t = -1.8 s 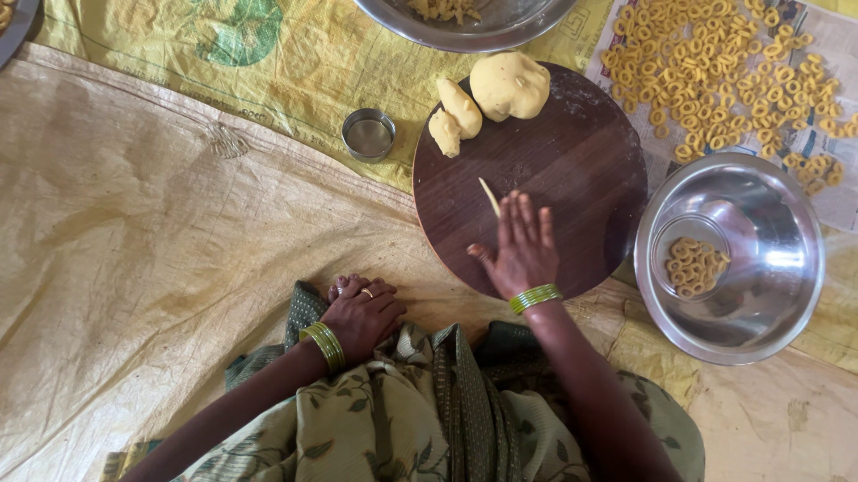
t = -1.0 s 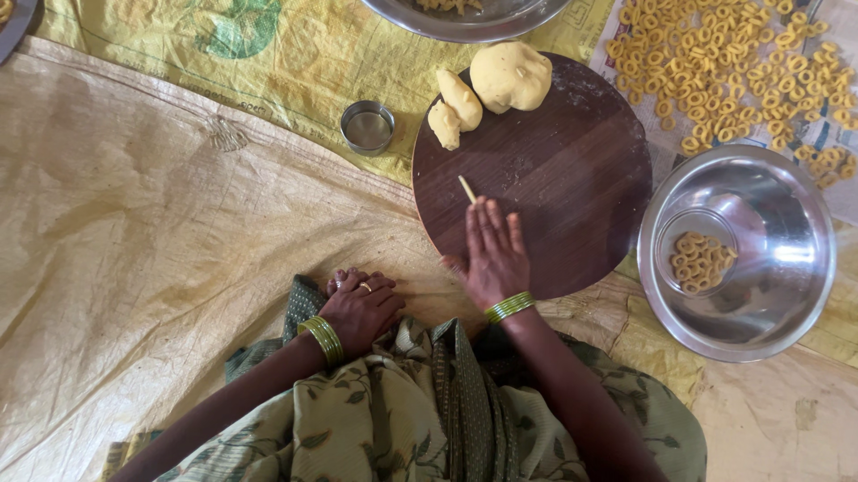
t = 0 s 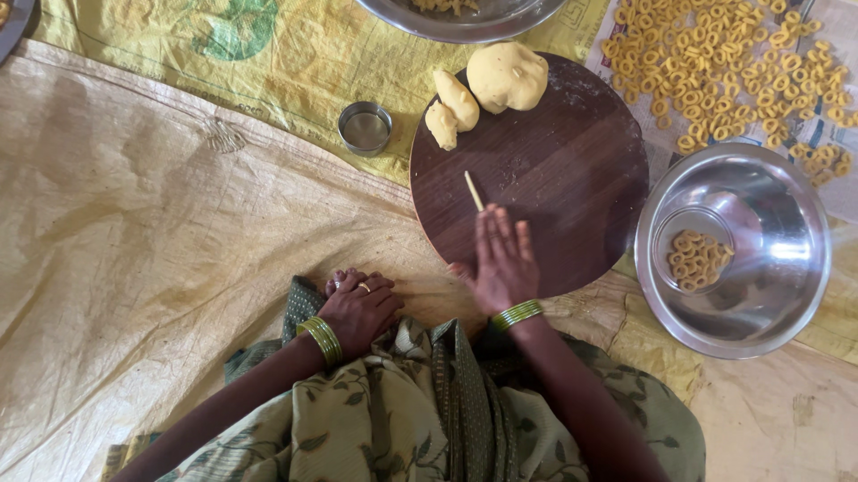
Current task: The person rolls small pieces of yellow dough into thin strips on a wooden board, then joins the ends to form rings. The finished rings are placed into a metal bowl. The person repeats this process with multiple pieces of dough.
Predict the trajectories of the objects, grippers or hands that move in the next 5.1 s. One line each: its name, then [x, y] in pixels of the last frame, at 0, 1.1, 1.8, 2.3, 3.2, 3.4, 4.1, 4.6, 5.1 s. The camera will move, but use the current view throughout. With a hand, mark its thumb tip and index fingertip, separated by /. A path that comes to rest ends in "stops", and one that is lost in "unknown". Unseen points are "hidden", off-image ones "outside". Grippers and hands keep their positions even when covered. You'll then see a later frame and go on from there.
thin yellow dough strip: [477, 199] [503, 213] [477, 209] [478, 205] [491, 206] [503, 205] [508, 215] [517, 224] [485, 222]
right hand: [453, 267]/[486, 214] [493, 252]/[528, 207] [453, 279]/[485, 226] [457, 273]/[487, 220] [468, 275]/[501, 224] [484, 261]/[524, 214] [519, 270]/[541, 263] [548, 268]/[561, 268] [466, 294]/[494, 237]

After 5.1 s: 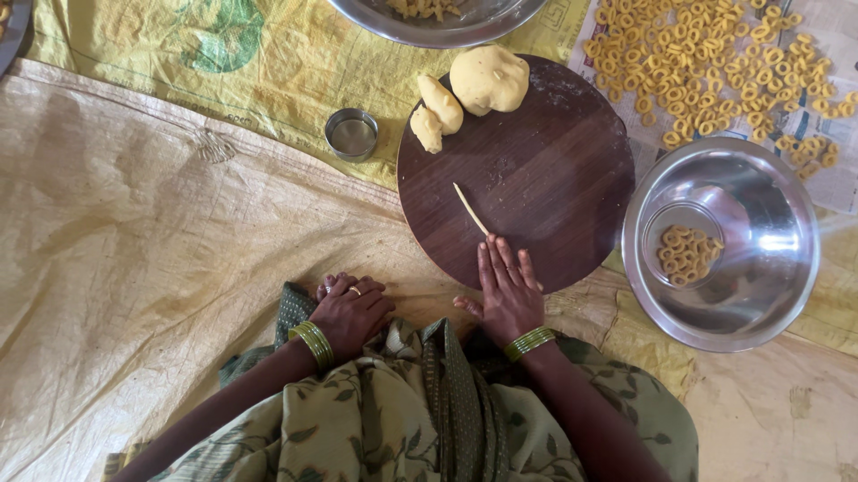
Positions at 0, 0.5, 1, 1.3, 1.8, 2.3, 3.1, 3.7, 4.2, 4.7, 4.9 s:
thin yellow dough strip: [479, 222] [486, 222] [486, 226] [506, 222] [503, 222] [517, 221] [513, 226] [490, 224] [494, 199] [483, 205] [479, 205]
left hand: [387, 320]/[389, 306] [388, 320]/[389, 308] [387, 320]/[389, 306] [386, 321]/[387, 308] [394, 280]/[401, 259] [470, 172]/[478, 169] [460, 173]/[468, 172] [415, 204]/[426, 196] [395, 314]/[400, 294] [393, 313]/[393, 303] [391, 313]/[391, 304]
right hand: [462, 294]/[488, 237] [472, 293]/[505, 239] [472, 298]/[504, 248] [497, 269]/[535, 223] [506, 261]/[547, 219] [547, 268]/[556, 259] [556, 267]/[563, 257] [532, 260]/[547, 243] [493, 244]/[527, 200] [485, 254]/[515, 208] [478, 266]/[505, 214]

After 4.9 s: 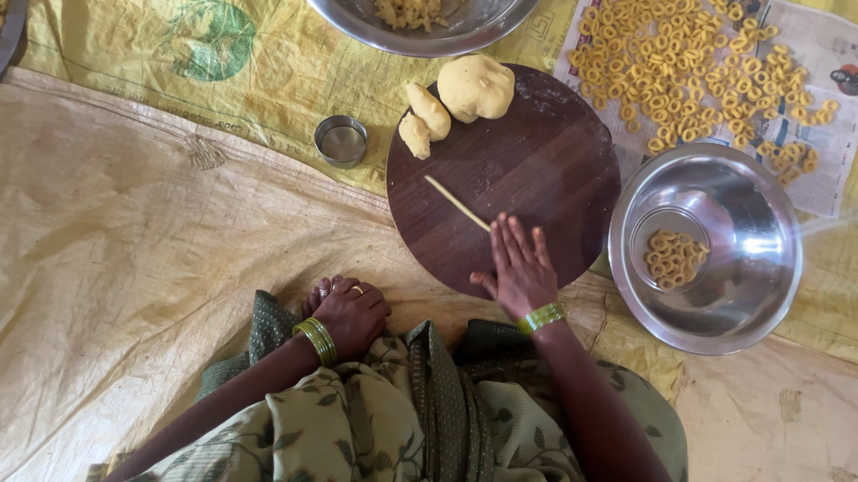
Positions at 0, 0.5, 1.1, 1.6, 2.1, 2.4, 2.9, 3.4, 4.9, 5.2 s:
thin yellow dough strip: [469, 213] [477, 210] [469, 219] [480, 205] [462, 224] [482, 219] [471, 233] [483, 213] [492, 218] [484, 235]
right hand: [470, 273]/[495, 221] [488, 254]/[519, 202] [472, 287]/[502, 234] [485, 251]/[520, 204] [465, 276]/[494, 228] [498, 254]/[534, 206] [471, 304]/[498, 246] [478, 265]/[505, 216] [507, 252]/[545, 210] [486, 301]/[511, 255]

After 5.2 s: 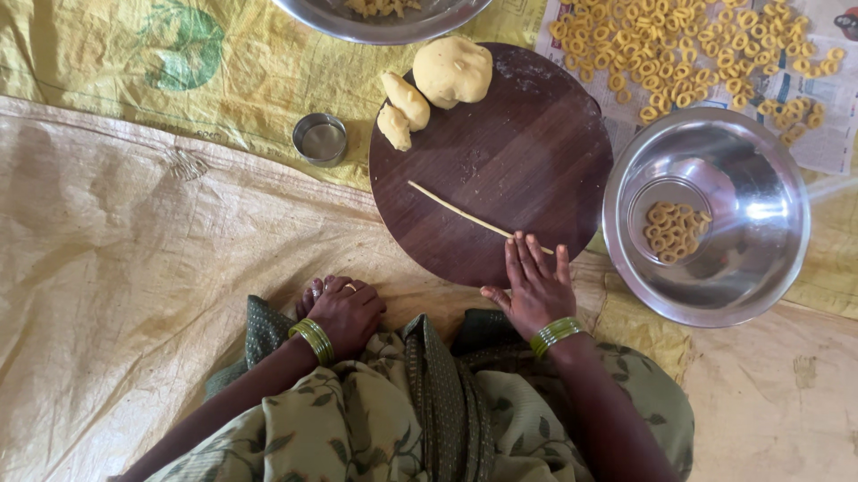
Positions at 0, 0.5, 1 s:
thin yellow dough strip: [480, 222] [486, 199] [475, 214]
right hand: [485, 289]/[510, 240] [497, 251]/[531, 204] [483, 270]/[509, 220]

